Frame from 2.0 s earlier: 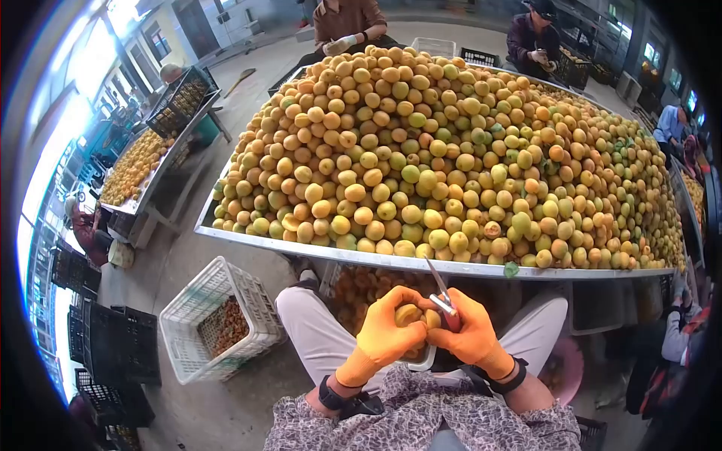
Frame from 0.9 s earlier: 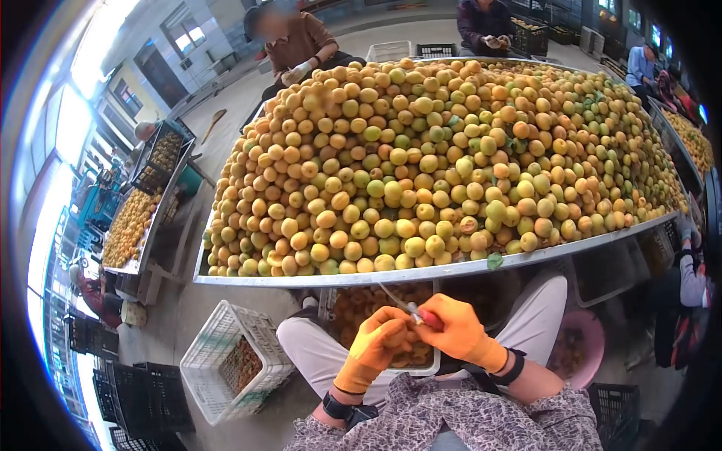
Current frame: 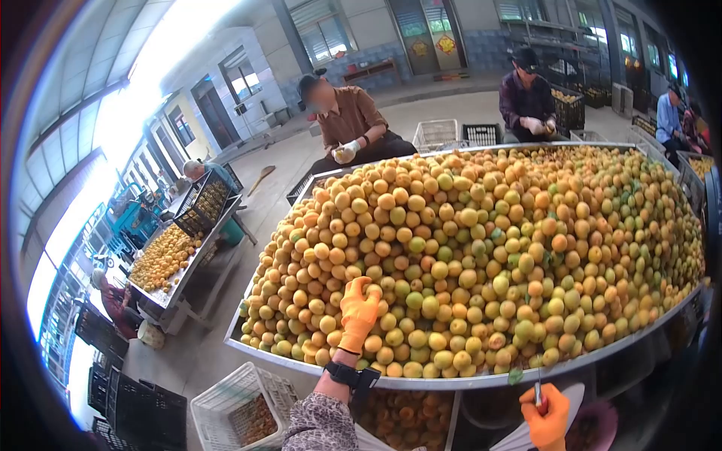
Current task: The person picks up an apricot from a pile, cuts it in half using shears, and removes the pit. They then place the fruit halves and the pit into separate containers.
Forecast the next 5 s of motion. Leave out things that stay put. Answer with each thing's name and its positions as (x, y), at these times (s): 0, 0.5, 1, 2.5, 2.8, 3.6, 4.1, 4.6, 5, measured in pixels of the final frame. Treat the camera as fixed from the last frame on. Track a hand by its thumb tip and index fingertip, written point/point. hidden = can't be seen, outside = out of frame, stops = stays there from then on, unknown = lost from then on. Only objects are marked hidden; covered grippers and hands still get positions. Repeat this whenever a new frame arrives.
red-handled curved knife: (538, 393) hidden hidden (462, 366) (459, 381) (485, 400) (481, 389) (414, 442) outside
yellow-orange apricot: hidden hidden hidden hidden hidden (401, 249) (420, 344) (395, 424) (395, 441)

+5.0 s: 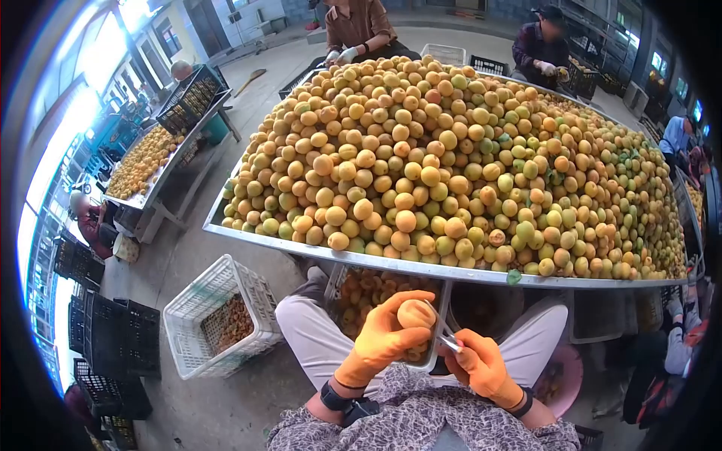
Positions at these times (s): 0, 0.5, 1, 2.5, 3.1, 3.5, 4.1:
red-handled curved knife: (448, 339) (442, 331) (436, 332) (445, 326) (458, 340) (466, 349) (470, 354)
yellow-orange apricot: (415, 316) (421, 323) (420, 327) (431, 303) (448, 319) (456, 331) (452, 336)
left hand: (425, 328)/(433, 299) (432, 329)/(429, 307) (429, 329)/(425, 308) (412, 304)/(437, 283) (446, 331)/(460, 295) (450, 344)/(471, 307) (451, 360)/(469, 310)
right hand: (456, 346)/(443, 354) (447, 338)/(435, 351) (438, 339)/(436, 345) (446, 334)/(439, 339) (459, 345)/(437, 324) (463, 351)/(446, 326) (465, 356)/(451, 344)

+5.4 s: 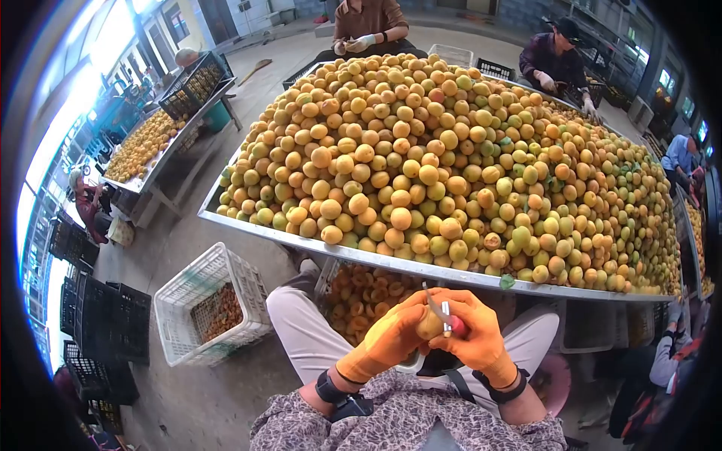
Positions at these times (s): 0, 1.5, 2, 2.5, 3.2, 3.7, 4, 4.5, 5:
red-handled curved knife: (446, 319) (446, 293) (441, 306) (434, 312) (427, 373) (483, 343) (603, 331) (611, 321) (611, 325)
yellow-orange apricot: (431, 324) (422, 322) (421, 329) (424, 329) (448, 312) hidden hidden hidden (488, 317)
left hand: (425, 307)/(447, 300) (404, 318)/(412, 303) (415, 324)/(418, 316) (414, 326)/(415, 313) (445, 296)/(452, 298) (463, 312)/(468, 303) (476, 304)/(477, 301) (475, 347)/(477, 347) (473, 317)/(476, 316)
right hand: (429, 346)/(434, 302) (422, 327)/(413, 310) (416, 340)/(414, 321) (423, 335)/(426, 321) (427, 378)/(429, 356) (480, 349)/(483, 327) (589, 322)/(575, 322) (610, 326)/(598, 317) (609, 334)/(595, 317)

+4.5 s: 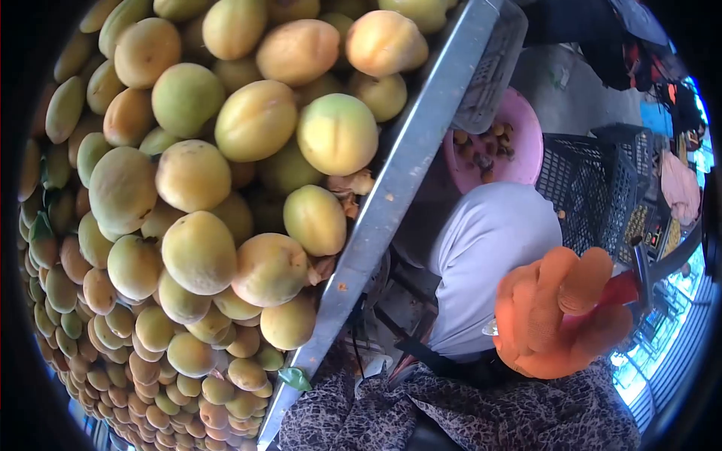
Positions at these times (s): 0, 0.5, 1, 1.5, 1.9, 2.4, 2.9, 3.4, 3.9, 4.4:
red-handled curved knife: (637, 282) (635, 294) (631, 302) (627, 237) (630, 237) (638, 258) (381, 406) (373, 416) outside outside
yellow-orange apricot: hidden (344, 289) hidden hidden hidden hidden (375, 427) hidden hidden hidden
yellow-orange apricot: (216, 430) (216, 430) (216, 430) (216, 430) (216, 430) (216, 430) (216, 430) (216, 430) (198, 432) outside
left hand: (383, 278)/(384, 266) (338, 331)/(335, 313) (341, 306)/(337, 293) (365, 257)/(361, 242) (365, 262)/(360, 247) (364, 292)/(353, 267) (396, 419)/(357, 419) (327, 440)/(303, 446) (221, 444)/(207, 443) outside
right hand: (632, 290)/(577, 274) (631, 304)/(568, 303) (629, 312)/(561, 303) (621, 281)/(552, 269) (628, 267)/(575, 267) (622, 280)/(572, 279) (395, 430)/(389, 409) (367, 417)/(348, 406) outside outside

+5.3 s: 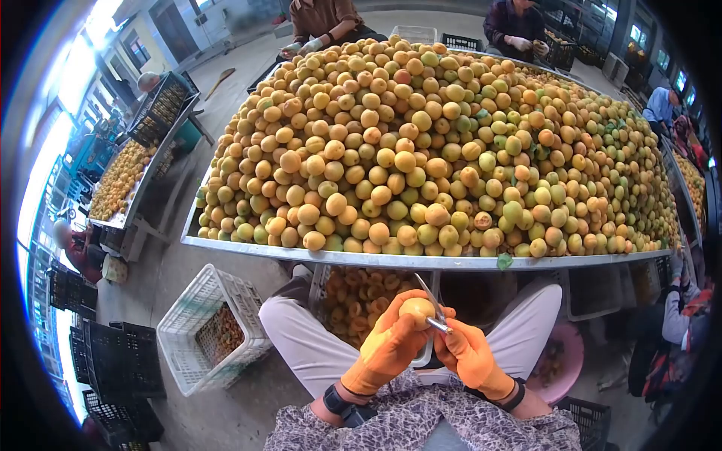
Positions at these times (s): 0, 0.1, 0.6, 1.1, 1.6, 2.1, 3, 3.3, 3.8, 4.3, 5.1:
red-handled curved knife: (439, 321) (439, 321) (470, 296) (534, 291) (492, 324) (487, 352) (481, 346) (487, 351) (475, 341) (473, 312) (485, 291)
yellow-orange apricot: (416, 312) (419, 313) (454, 289) (489, 262) (492, 298) (484, 334) (470, 330) (479, 333) (460, 318) (457, 322) (463, 305)
left hand: (406, 316)/(431, 296) (409, 316)/(432, 296) (457, 296)/(456, 276) (465, 267)/(486, 249) (477, 307)/(497, 277) (488, 369)/(499, 311) (470, 362)/(495, 304) (485, 372)/(497, 309) (465, 347)/(476, 293) (445, 303)/(471, 289) (441, 296)/(458, 281)
right hand: (450, 331)/(433, 342) (447, 329)/(425, 336) (481, 301)/(461, 316) (536, 305)/(524, 319) (508, 336)/(480, 349) (493, 359)/(464, 354) (487, 353)/(463, 354) (493, 359)/(467, 352) (491, 354)/(473, 359) (455, 341)/(461, 297) (469, 319)/(452, 300)

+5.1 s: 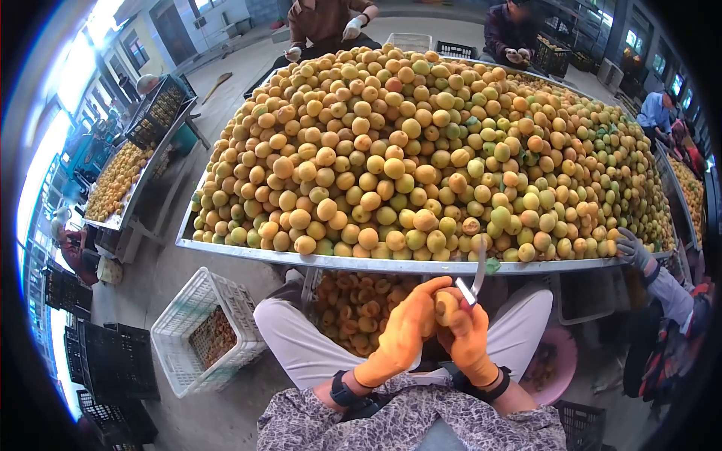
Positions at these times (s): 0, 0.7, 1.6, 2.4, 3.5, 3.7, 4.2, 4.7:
red-handled curved knife: (468, 293) (427, 298) (427, 305) (492, 287) (485, 275) (463, 288) (448, 319) (445, 325)
yellow-orange apricot: (446, 307) (411, 327) (413, 325) hidden hidden hidden hidden hidden
yellow-orange apricot: (425, 220) (425, 220) (425, 220) (425, 220) (422, 242) (426, 284) (425, 312) (429, 322)
left hand: (423, 297)/(443, 284) (383, 326)/(394, 310) (408, 332)/(416, 310) (414, 300)/(422, 295) (427, 260)/(426, 225) (430, 304)/(435, 268) (432, 331)/(437, 294) (435, 334)/(440, 308)
right hand: (452, 320)/(436, 303) (417, 338)/(399, 318) (414, 336)/(409, 315) (468, 300)/(470, 286) (496, 291)/(478, 297) (479, 300)/(458, 313) (465, 332)/(448, 344) (456, 336)/(450, 355)

